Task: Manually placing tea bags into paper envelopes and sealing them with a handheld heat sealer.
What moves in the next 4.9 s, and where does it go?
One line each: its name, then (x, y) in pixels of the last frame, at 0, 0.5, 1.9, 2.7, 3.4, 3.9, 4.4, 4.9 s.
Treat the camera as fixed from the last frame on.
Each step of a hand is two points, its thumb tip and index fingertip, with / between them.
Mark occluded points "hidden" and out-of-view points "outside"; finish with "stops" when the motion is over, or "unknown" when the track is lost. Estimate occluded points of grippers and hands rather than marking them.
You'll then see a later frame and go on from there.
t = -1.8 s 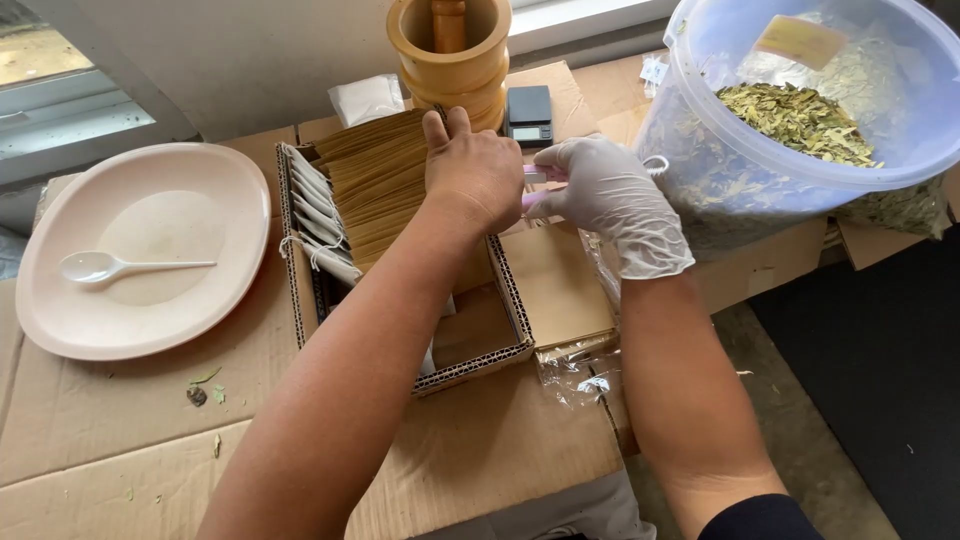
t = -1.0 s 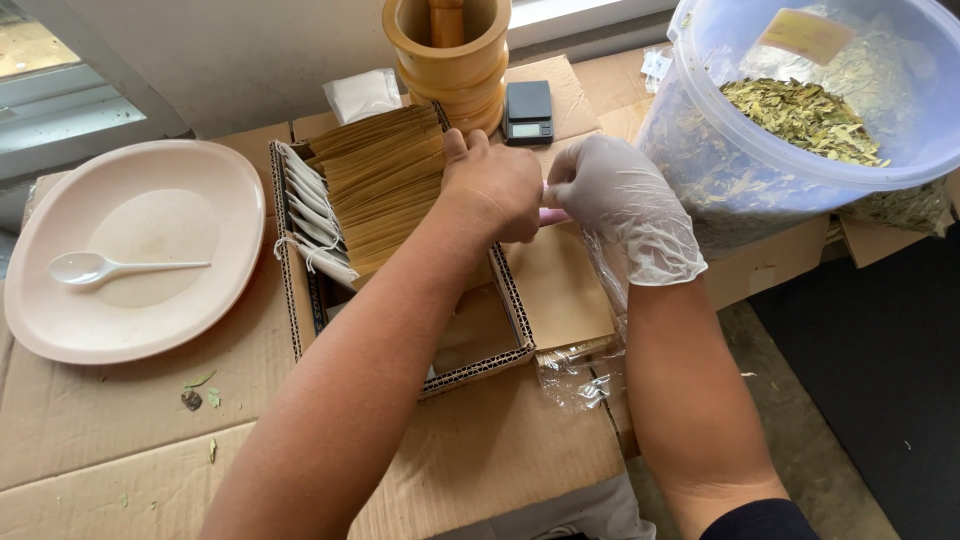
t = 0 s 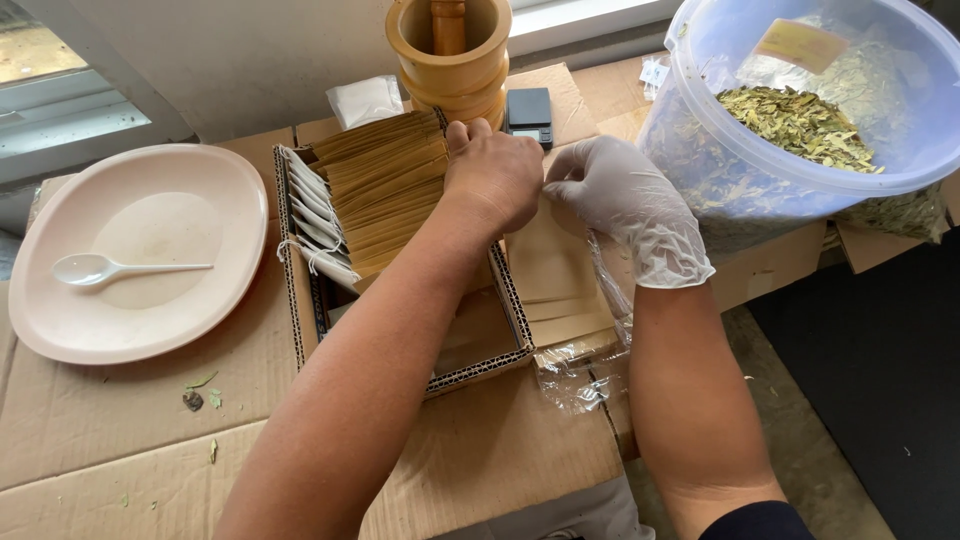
brown paper envelope: (546, 249) (556, 250) (551, 172) (404, 218) (385, 237) (382, 238) (385, 248) (388, 256)
left hand: (517, 186)/(517, 186) (521, 189)/(524, 198) (524, 158)/(526, 156) (420, 268)/(382, 159) (428, 279)/(353, 173) (444, 287)/(337, 176) (442, 294)/(401, 224) (431, 291)/(388, 228)
right hand: (554, 193)/(541, 189) (560, 203)/(537, 196) (554, 112)/(562, 80) (429, 204)/(429, 127) (404, 223)/(405, 151) (407, 236)/(399, 167) (398, 239)/(407, 160) (396, 247)/(400, 166)

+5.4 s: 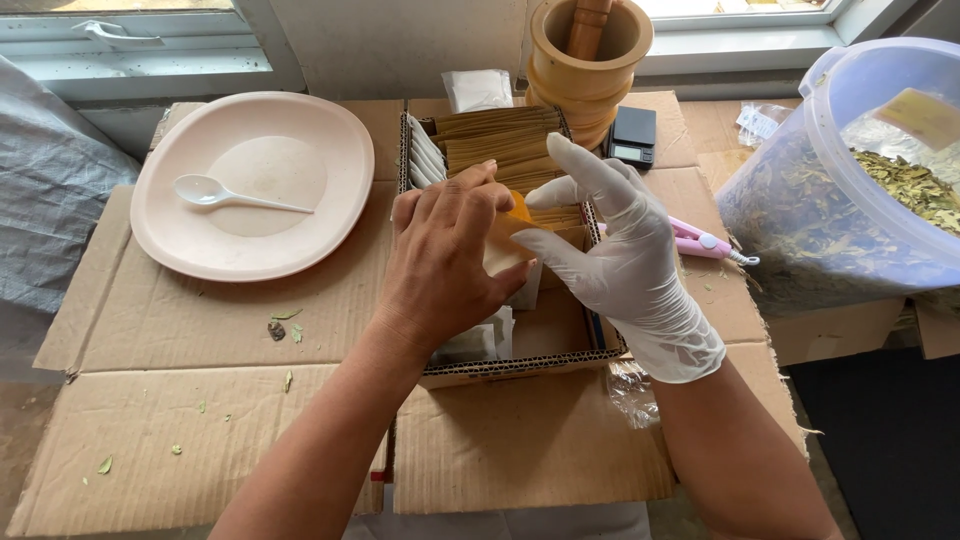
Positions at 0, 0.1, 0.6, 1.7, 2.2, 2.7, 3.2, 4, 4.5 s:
brown paper envelope: (506, 233) (506, 235) (512, 227) (516, 215) (509, 210) (510, 210) (516, 219) (522, 219) (524, 204)
left hand: (524, 265)/(503, 206) (522, 263)/(506, 208) (534, 274)/(507, 185) (529, 284)/(500, 174) (531, 279)/(484, 181) (532, 279)/(483, 184) (528, 283)/(490, 194) (536, 292)/(488, 190) (525, 279)/(471, 189)
right hand: (522, 227)/(555, 140) (520, 233)/(540, 152) (518, 229)/(546, 139) (519, 227)/(550, 126) (513, 248)/(546, 123) (513, 246)/(545, 131) (518, 245)/(538, 138) (530, 230)/(554, 130) (525, 224)/(607, 91)

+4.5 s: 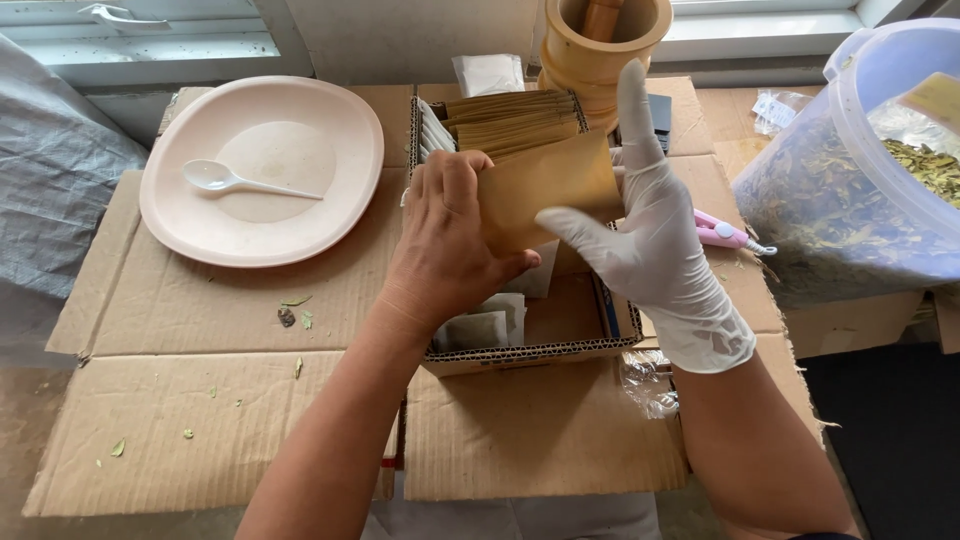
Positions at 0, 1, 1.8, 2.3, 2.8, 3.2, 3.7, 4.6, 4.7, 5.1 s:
brown paper envelope: (542, 189) (544, 190) (544, 199) (513, 186) (522, 190) (515, 188) (520, 199) (517, 198) (518, 197) (524, 204)
white tea bag: (537, 273) (537, 273) (537, 273) (537, 273) (548, 268) (545, 255) (581, 172) (606, 163) stops
left hand: (539, 266)/(486, 174) (527, 245)/(505, 142) (566, 258)/(512, 141) (557, 233)/(479, 134) (563, 270)/(488, 136) (558, 259)/(485, 146) (562, 268)/(494, 161) (552, 265)/(494, 153) (547, 266)/(495, 153) (547, 276)/(507, 156)
right hand: (543, 208)/(633, 68) (548, 215)/(625, 84) (552, 221)/(603, 88) (606, 161)/(651, 76) (536, 254)/(557, 183) (548, 227)/(556, 214) (592, 167)/(608, 167) (657, 158)/(662, 151) (661, 161)/(665, 149) (648, 151)/(657, 152)

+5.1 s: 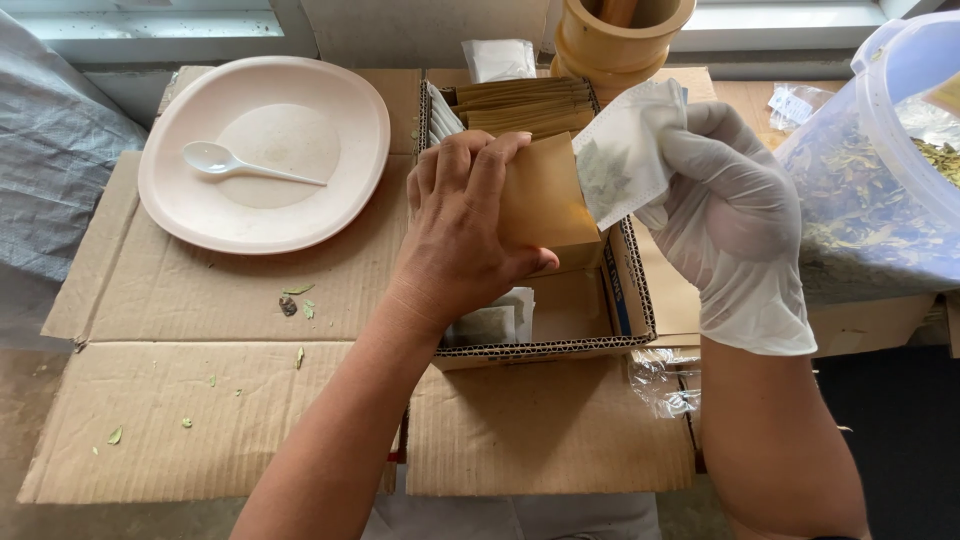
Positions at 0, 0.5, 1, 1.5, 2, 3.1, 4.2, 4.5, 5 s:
brown paper envelope: (537, 193) (537, 188) (535, 184) (535, 185) (541, 192) (547, 192) (519, 174) (510, 177) (505, 176)
white tea bag: (626, 154) (626, 146) (612, 143) (609, 147) (613, 171) (596, 163) (527, 131) hidden hidden
left hand: (558, 269)/(521, 142) (569, 265)/(517, 135) (566, 261)/(506, 131) (564, 260)/(510, 127) (559, 260)/(525, 137) (573, 270)/(526, 135) (561, 243)/(486, 129) (556, 236)/(481, 152) (553, 232)/(470, 154)
right hand: (673, 139)/(683, 140) (661, 129)/(686, 128) (637, 138)/(665, 108) (597, 183)/(635, 79) (580, 212)/(620, 81) (586, 186)/(630, 63) (536, 193)/(514, 40) (522, 213)/(495, 54) (518, 210)/(485, 58)

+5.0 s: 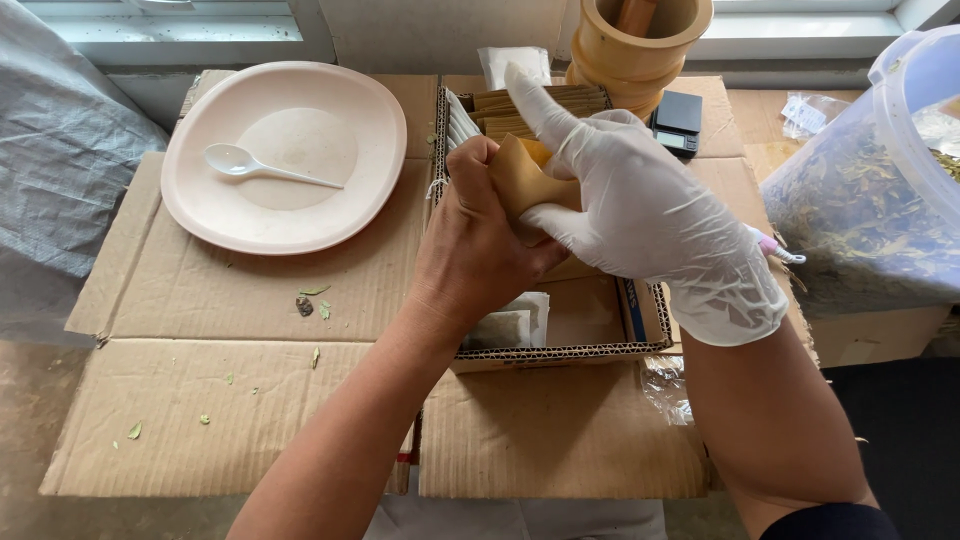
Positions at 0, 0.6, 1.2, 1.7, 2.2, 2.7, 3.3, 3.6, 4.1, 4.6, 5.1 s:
brown paper envelope: (530, 183) (550, 211) stops
left hand: (574, 239)/(496, 161) (523, 181)/(524, 187) (517, 187)/(512, 199) (513, 192)/(508, 198) (508, 186)/(502, 195) (502, 185)/(493, 201) (504, 184)/(499, 197) (503, 188)/(499, 200) (506, 189)/(499, 201) (505, 186)/(498, 200) (542, 204)/(513, 180)
right hand: (541, 217)/(516, 68) (587, 222)/(522, 99) (568, 224)/(526, 101) (583, 206)/(551, 100) (577, 200)/(544, 98) (570, 176)/(531, 77) (572, 178)/(535, 76) (562, 185)/(528, 97) (566, 178)/(542, 73) (579, 162)/(566, 55) (579, 184)/(594, 100)

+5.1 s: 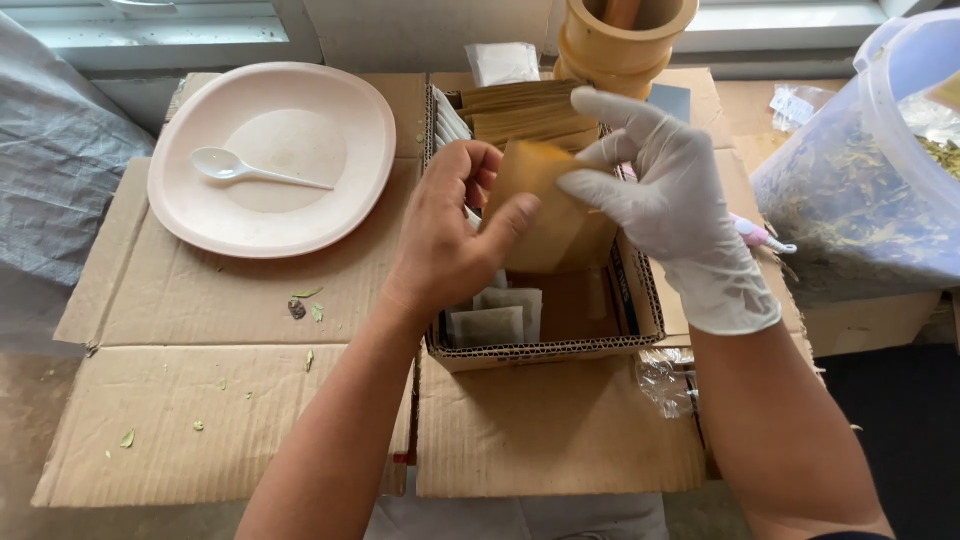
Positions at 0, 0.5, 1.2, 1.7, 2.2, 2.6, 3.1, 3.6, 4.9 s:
brown paper envelope: (540, 206) (545, 223) (559, 237) (564, 231) (606, 221) stops
pink handheld heat sealer: (747, 229) (747, 229) (747, 229) (747, 229) (747, 229) (747, 229) (747, 229) (821, 199) (822, 98)
left hand: (529, 201)/(499, 177) (537, 208)/(521, 218) (545, 230)/(530, 222) (539, 213)/(523, 196) (607, 194)/(586, 152) (724, 211)/(684, 174) (717, 211)/(693, 211) (726, 213)/(697, 221) (704, 178)/(676, 141)
right hand: (566, 180)/(578, 96) (567, 194)/(582, 103) (579, 213)/(572, 138) (588, 205)/(575, 140) (603, 181)/(595, 138) (700, 163)/(690, 159) (752, 196)/(731, 177) (724, 227)/(736, 218) (763, 150)/(747, 123)

